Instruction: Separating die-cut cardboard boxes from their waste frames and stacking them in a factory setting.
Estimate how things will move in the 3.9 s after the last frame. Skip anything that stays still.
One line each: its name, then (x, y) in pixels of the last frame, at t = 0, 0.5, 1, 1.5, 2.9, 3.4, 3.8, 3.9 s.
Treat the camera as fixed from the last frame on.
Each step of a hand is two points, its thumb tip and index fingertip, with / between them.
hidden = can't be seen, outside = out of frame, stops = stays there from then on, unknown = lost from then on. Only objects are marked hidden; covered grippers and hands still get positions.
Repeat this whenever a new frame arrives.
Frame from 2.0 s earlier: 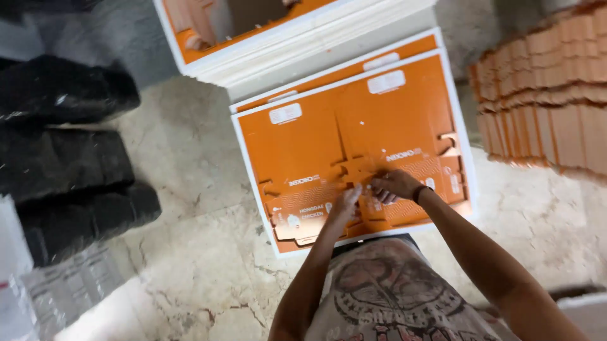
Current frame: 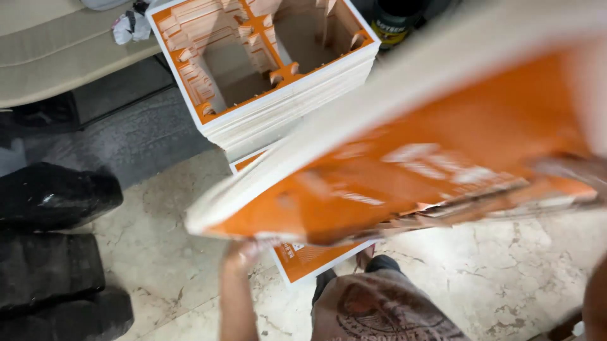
orange die-cut sheets with white-bordered frame: (408, 161) (336, 204) (347, 197) (343, 183) (341, 174) (344, 178) (365, 170) (365, 170)
orange box blank: hidden hidden hidden (382, 180) (540, 98) (543, 97) (566, 89) (549, 96)
left hand: (272, 233)/(278, 226) (316, 283)/(320, 275) (291, 304)/(277, 298) (311, 276)/(305, 266) (414, 206)/(410, 184) (432, 220)/(419, 199) (520, 94)/(470, 99) (507, 80)/(467, 87)

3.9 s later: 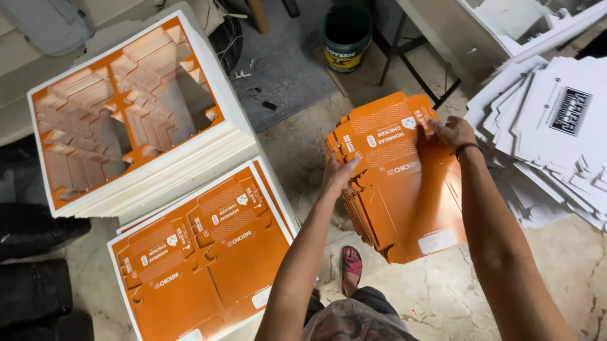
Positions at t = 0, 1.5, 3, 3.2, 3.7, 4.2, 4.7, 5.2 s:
orange die-cut sheets with white-bordered frame: (207, 256) (207, 256) (185, 258) (193, 257) (191, 257) (186, 259) (189, 252) (181, 256)
orange box blank: (410, 175) (367, 222) stops
left hand: (358, 159)/(333, 157) (337, 124)/(314, 108) (283, 268)/(257, 242) (284, 266)/(256, 237) (277, 275)/(263, 242) (272, 279)/(263, 245) (279, 284)/(264, 245) (266, 287)/(265, 249)
right hand: (426, 123)/(442, 123) (520, 224)/(510, 216) (295, 286)/(300, 281) (300, 284)/(307, 290) (297, 283)/(312, 272) (290, 282)/(308, 275) (290, 290)/(307, 293) (289, 298)/(296, 306)

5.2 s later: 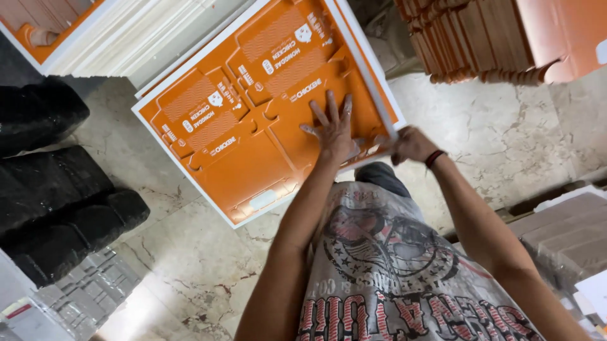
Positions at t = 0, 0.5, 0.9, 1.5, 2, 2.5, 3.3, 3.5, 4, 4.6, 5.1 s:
orange die-cut sheets with white-bordered frame: (264, 114) (268, 117) (267, 124) (270, 126) (263, 122) (261, 119) (254, 116) (248, 123) (251, 118) (255, 109) (255, 109)
orange box blank: hidden hidden hidden hidden hidden (312, 88) (320, 101) (332, 98) (444, 100) outside outside
left hand: (353, 143)/(347, 99) (316, 163)/(337, 158) (313, 165)/(332, 161) (305, 167)/(326, 134) (313, 160)/(326, 130) (324, 167)/(322, 141) (321, 181)/(321, 169) (323, 184)/(317, 177) (358, 160)/(354, 129) (463, 67)/(441, 30) outside
right hand: (386, 151)/(392, 158) (328, 164)/(330, 175) (324, 170)/(329, 187) (301, 185)/(301, 196) (292, 180)/(291, 182) (360, 151)/(354, 157) (368, 136)/(360, 151) (371, 128)/(370, 129) (533, 132)/(540, 109) outside outside

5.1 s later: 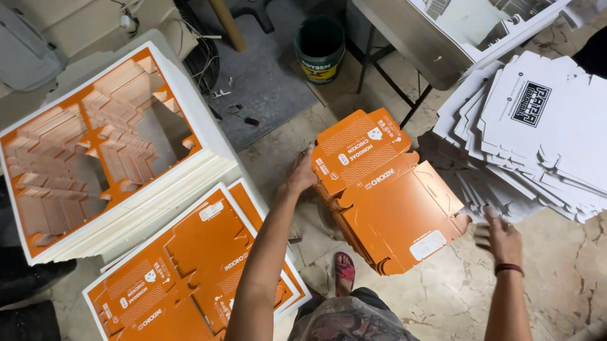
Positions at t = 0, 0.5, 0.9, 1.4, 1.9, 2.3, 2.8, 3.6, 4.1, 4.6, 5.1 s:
orange die-cut sheets with white-bordered frame: (190, 282) (190, 282) (194, 287) (238, 256) (215, 273) (213, 269) (226, 259) (219, 260) (229, 258) (226, 262) (223, 264)
orange box blank: (387, 189) (383, 193) (400, 190) hidden hidden hidden hidden hidden hidden hidden hidden
left hand: (314, 177)/(310, 144) (311, 166)/(312, 146) (254, 242)/(233, 223) outside outside outside outside (206, 325)/(172, 311) (198, 335)/(209, 309) (220, 322)/(227, 322) (215, 333)/(220, 323)
right hand: (483, 207)/(479, 220) (462, 207)/(458, 207) (496, 267)/(482, 261) (305, 323)/(307, 319) outside outside (215, 340)/(229, 332) outside/(221, 333) (225, 334)/(249, 328) (228, 332)/(244, 336) (219, 329)/(237, 335)

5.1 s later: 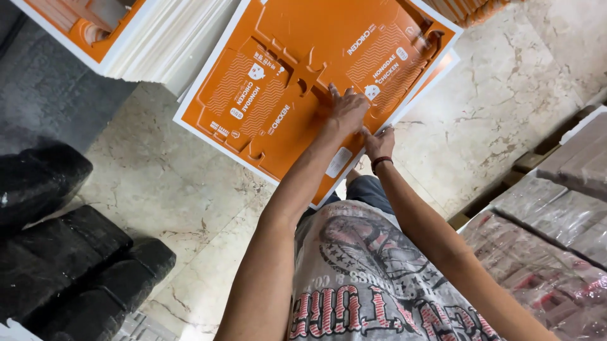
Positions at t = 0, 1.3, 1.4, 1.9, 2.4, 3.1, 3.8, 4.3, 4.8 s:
orange die-cut sheets with white-bordered frame: (311, 78) (317, 81) (316, 79) (316, 80) (309, 82) (314, 83) (316, 89) (311, 87) (310, 80)
left hand: (363, 124)/(363, 114) (358, 138)/(323, 109) (356, 138)/(325, 107) (336, 158)/(334, 123) (321, 179)/(334, 167) (316, 189)/(322, 151) (305, 185)/(328, 155) (304, 175)/(304, 154) (267, 169)/(233, 156)
right hand: (362, 122)/(377, 126) (371, 137)/(376, 148) (377, 143)/(378, 152) (371, 134)/(374, 147) (335, 182)/(337, 190) (316, 202)/(317, 204) (316, 196)/(313, 200) (319, 218)/(327, 218) (402, 30)/(408, 1)

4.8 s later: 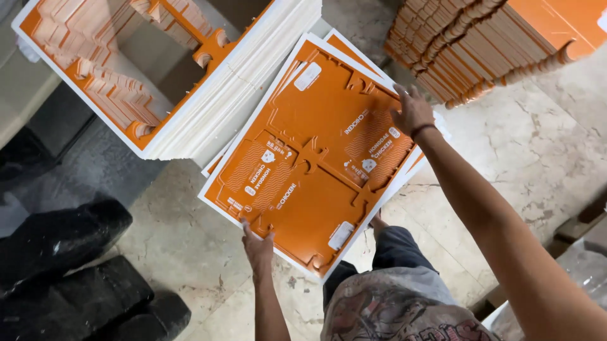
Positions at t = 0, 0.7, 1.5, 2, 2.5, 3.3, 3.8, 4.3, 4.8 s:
orange die-cut sheets with white-bordered frame: (313, 156) (315, 153) (313, 157) (311, 157) (305, 157) (317, 156) (321, 155) (319, 144) (259, 57)
left hand: (274, 234)/(244, 220) (271, 234)/(253, 220) (269, 238)/(255, 222) (271, 238)/(257, 221) (266, 238)/(254, 218) (273, 239)/(257, 222) (273, 231)/(258, 215) (246, 250)/(236, 221) (159, 216)/(129, 183)
right hand: (393, 114)/(396, 92) (381, 91)/(360, 79) (385, 89)/(372, 75) (386, 86)/(368, 69) (399, 66)/(369, 55) (390, 89)/(370, 74) (390, 86)/(372, 70) (418, 45)/(390, 38) outside

